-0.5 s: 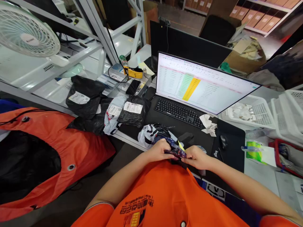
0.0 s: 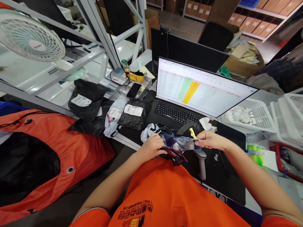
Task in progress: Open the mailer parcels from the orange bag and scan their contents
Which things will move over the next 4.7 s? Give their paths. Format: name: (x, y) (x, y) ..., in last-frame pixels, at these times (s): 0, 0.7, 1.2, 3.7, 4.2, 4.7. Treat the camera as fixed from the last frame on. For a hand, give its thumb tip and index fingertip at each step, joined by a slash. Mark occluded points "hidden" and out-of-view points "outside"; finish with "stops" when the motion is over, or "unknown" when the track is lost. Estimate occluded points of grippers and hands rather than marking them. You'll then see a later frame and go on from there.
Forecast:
blue-purple patterned bag: (175, 144) (175, 145) (173, 145) (172, 136) (162, 140) (180, 140)
white plastic pouch: hidden hidden hidden (229, 143) (203, 145) (182, 147)
left hand: (169, 153)/(164, 149) (168, 154)/(169, 154) (166, 163)/(166, 166) (153, 128)/(151, 129) (156, 130)/(149, 120) (173, 158)/(173, 143)
right hand: (194, 144)/(203, 147) (186, 138)/(196, 142) (195, 132)/(201, 135) (248, 147)/(249, 141) unknown

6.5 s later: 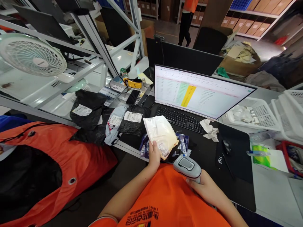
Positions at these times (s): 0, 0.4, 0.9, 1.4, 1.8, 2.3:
white plastic pouch: (160, 134) (161, 135) (161, 135) (160, 137) (160, 134) (162, 153)
grey handheld barcode scanner: (188, 170) (191, 171) (190, 168) (212, 161) (212, 158) (214, 162)
left hand: (153, 140)/(155, 138) (154, 141)/(156, 138) (154, 141)/(155, 139) (161, 144)/(157, 141) (157, 146)/(156, 139) (150, 156)/(153, 149)

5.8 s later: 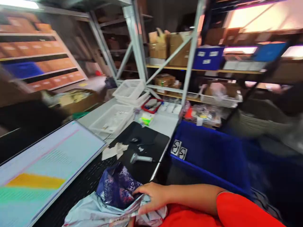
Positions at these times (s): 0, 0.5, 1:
blue-purple patterned bag: (116, 186) (181, 194) (206, 146)
light grey printed mailer: (102, 213) (196, 171) (209, 137)
left hand: (144, 190)/(141, 187) (177, 178)/(170, 170) (219, 154)/(214, 152)
right hand: (140, 194)/(138, 186) (203, 179)/(196, 167) (220, 155)/(217, 144)

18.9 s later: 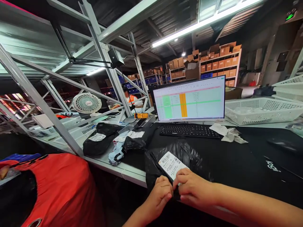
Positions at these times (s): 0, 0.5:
black mailer with white label: (174, 165) (184, 172)
left hand: (173, 194)/(172, 202) (172, 215)/(165, 213)
right hand: (180, 201)/(183, 199) (185, 224)/(192, 219)

